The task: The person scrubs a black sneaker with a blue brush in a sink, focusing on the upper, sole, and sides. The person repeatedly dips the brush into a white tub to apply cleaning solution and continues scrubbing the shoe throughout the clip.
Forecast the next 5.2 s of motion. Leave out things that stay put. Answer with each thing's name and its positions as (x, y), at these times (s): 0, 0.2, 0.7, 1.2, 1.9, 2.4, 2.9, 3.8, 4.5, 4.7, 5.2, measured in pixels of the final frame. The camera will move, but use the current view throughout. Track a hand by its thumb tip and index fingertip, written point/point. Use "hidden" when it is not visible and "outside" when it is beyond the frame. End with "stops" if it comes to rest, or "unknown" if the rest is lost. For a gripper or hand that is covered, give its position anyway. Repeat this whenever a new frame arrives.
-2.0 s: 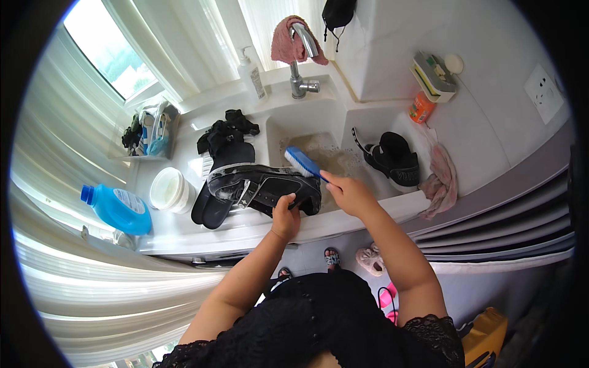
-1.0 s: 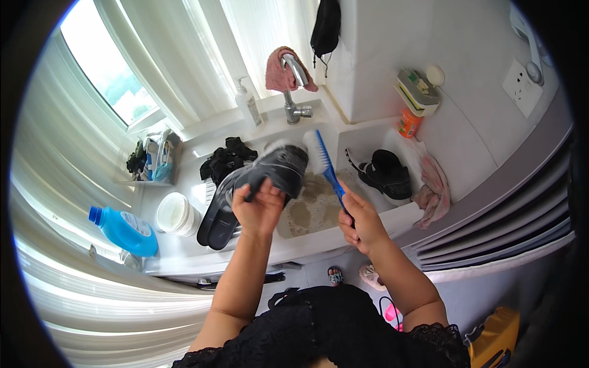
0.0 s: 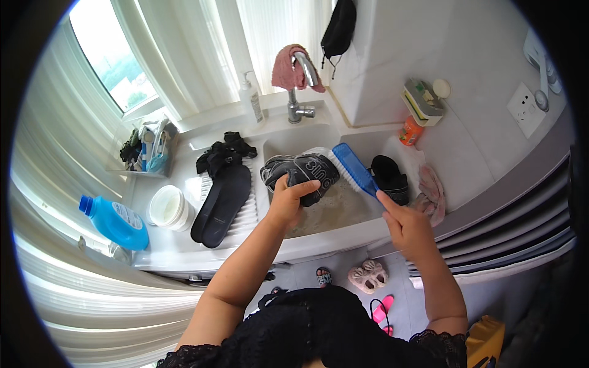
black sneaker with white markings: (300, 174) (319, 178) (324, 181) (306, 179) (277, 176) (231, 184) (215, 203) (226, 221) (222, 213) (229, 203) (269, 174)
blue scrub brush: (354, 169) (354, 148) (360, 151) (362, 181) (347, 161) (261, 166) (234, 193) (278, 187) (252, 200) (256, 193) (261, 210)
left hand: (320, 184)/(319, 172) (338, 188)/(337, 178) (331, 183)/(329, 172) (332, 210)/(332, 203) (279, 185)/(278, 166) (214, 190)/(221, 174) (178, 212)/(187, 201) (191, 249)/(206, 242) (207, 231)/(208, 228) (218, 221)/(218, 216) (242, 193)/(254, 190)
right hand: (384, 210)/(378, 188) (376, 193)/(375, 172) (380, 192)/(378, 173) (388, 219)/(385, 198) (372, 214)/(371, 190) (304, 211)/(293, 192) (276, 230)/(267, 210) (294, 220)/(290, 202) (285, 230)/(275, 211) (292, 229)/(282, 212) (309, 234)/(297, 216)

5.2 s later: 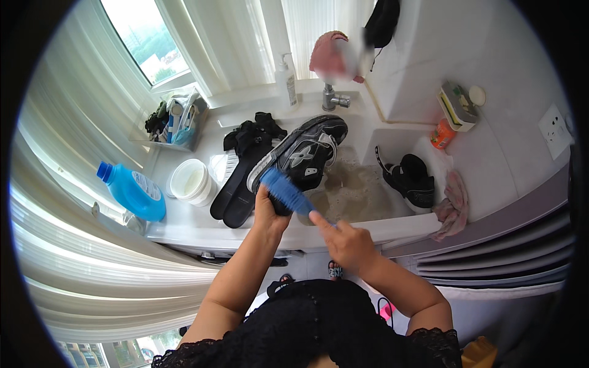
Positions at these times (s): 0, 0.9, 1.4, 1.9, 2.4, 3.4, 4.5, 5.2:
black sneaker with white markings: (300, 158) (313, 161) (305, 166) (268, 198) (265, 193) (281, 192) (282, 174) (273, 175)
blue scrub brush: (288, 193) (303, 190) (345, 135) (315, 175) (305, 167) (307, 207) (311, 179) (317, 169)
left hand: (270, 173)/(282, 172) (282, 174)/(293, 174) (275, 185)/(296, 184) (228, 218)/(260, 220) (244, 195)/(250, 206) (299, 204)/(300, 200) (295, 168)/(300, 162) (267, 167)/(266, 168)
right hand: (333, 224)/(324, 204) (343, 224)/(336, 202) (363, 178)/(362, 157) (342, 200)/(336, 184) (331, 195)/(325, 180) (307, 226)/(312, 209) (319, 208)/(319, 189) (336, 202)/(332, 183)

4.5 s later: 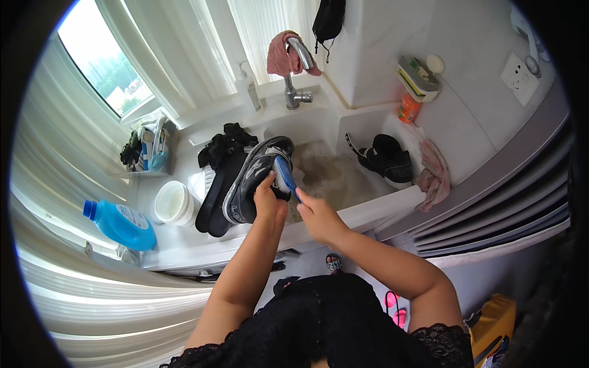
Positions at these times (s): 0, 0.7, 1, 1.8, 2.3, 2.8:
black sneaker with white markings: (258, 178) (250, 181) (251, 182) (260, 189) (263, 189) (265, 193)
blue scrub brush: (286, 178) (291, 167) (275, 150) (291, 162) (310, 157) (299, 172)
left hand: (269, 170)/(273, 164) (242, 175)/(241, 177) (248, 171)/(249, 176) (268, 179)/(267, 179) (256, 183)/(263, 185) (264, 190)/(265, 188)
right hand: (300, 203)/(296, 185) (316, 195)/(308, 178) (302, 178)/(294, 164) (320, 189)/(310, 172) (330, 194)/(319, 178) (336, 193)/(322, 177)

